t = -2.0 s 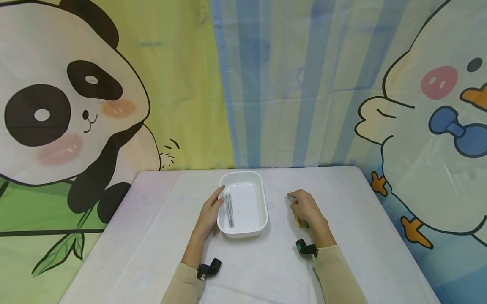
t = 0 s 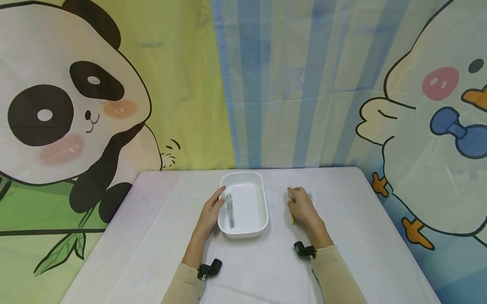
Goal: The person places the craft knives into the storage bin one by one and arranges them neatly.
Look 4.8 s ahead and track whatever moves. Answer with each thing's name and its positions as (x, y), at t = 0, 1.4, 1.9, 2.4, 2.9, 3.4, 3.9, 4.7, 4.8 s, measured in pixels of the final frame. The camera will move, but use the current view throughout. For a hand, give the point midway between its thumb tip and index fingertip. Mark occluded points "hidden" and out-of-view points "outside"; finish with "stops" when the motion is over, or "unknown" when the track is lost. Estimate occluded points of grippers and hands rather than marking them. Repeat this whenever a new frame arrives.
yellow craft knife: (291, 210) (280, 200) (270, 198) (266, 196) (256, 199) (252, 200) (248, 201) (243, 203) (243, 202)
right hand: (287, 195) (275, 186) (266, 185) (262, 183) (252, 187) (247, 189) (243, 189) (239, 191) (238, 192)

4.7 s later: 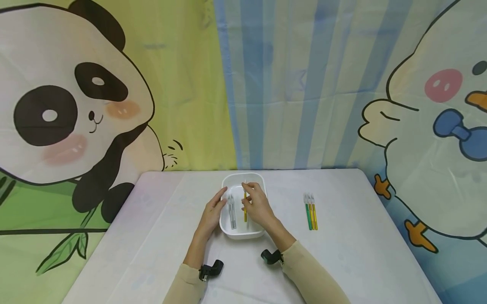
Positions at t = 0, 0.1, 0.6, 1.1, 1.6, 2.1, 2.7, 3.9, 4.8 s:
yellow craft knife: (245, 203) (245, 203) (244, 205) (244, 207) (243, 210) (242, 212) (240, 213) stops
right hand: (240, 192) (240, 193) (238, 195) (238, 198) (237, 200) (236, 204) (234, 205) (232, 209) (231, 210)

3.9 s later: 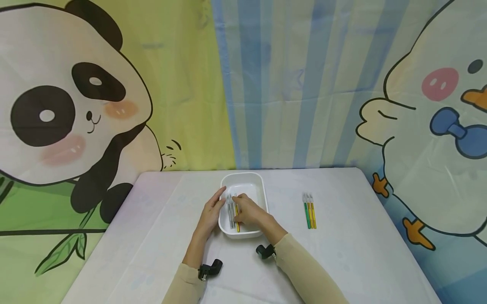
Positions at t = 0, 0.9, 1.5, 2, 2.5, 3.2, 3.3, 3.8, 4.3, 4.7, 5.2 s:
right hand: (231, 209) (230, 209) (230, 197) (237, 186) (243, 185) (259, 185) (262, 185) (269, 184) (275, 185) (277, 186) (285, 187)

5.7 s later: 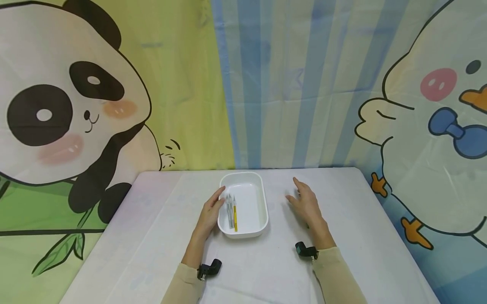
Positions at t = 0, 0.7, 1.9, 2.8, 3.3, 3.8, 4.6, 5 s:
green craft knife: (306, 212) (306, 212) (306, 212) (298, 216) (297, 215) (295, 214) (294, 212) (294, 211)
right hand: (289, 187) (295, 188) (296, 192) (290, 200) (288, 200) (288, 200) (288, 197) (287, 196)

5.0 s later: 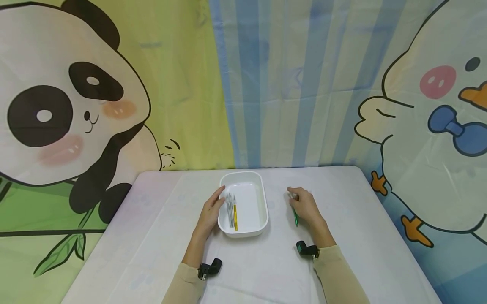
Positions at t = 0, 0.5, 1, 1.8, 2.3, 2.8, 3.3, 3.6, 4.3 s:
green craft knife: (294, 209) (289, 207) (284, 203) (278, 196) (273, 198) (270, 196) (264, 199) (260, 199) (248, 203)
right hand: (287, 195) (283, 192) (280, 191) (276, 184) (269, 185) (267, 183) (259, 185) (255, 186) (242, 190)

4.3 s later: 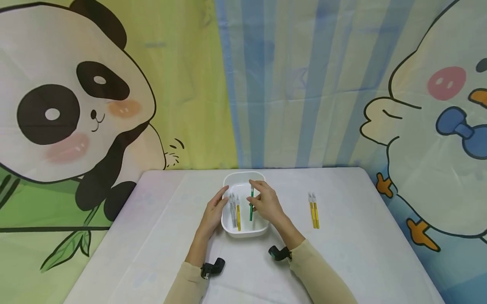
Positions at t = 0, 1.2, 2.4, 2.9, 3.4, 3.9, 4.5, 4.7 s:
green craft knife: (252, 203) (245, 209) (242, 214) stops
right hand: (246, 190) (238, 199) (236, 205) (235, 206) (235, 207) (235, 207) (235, 201) (232, 195)

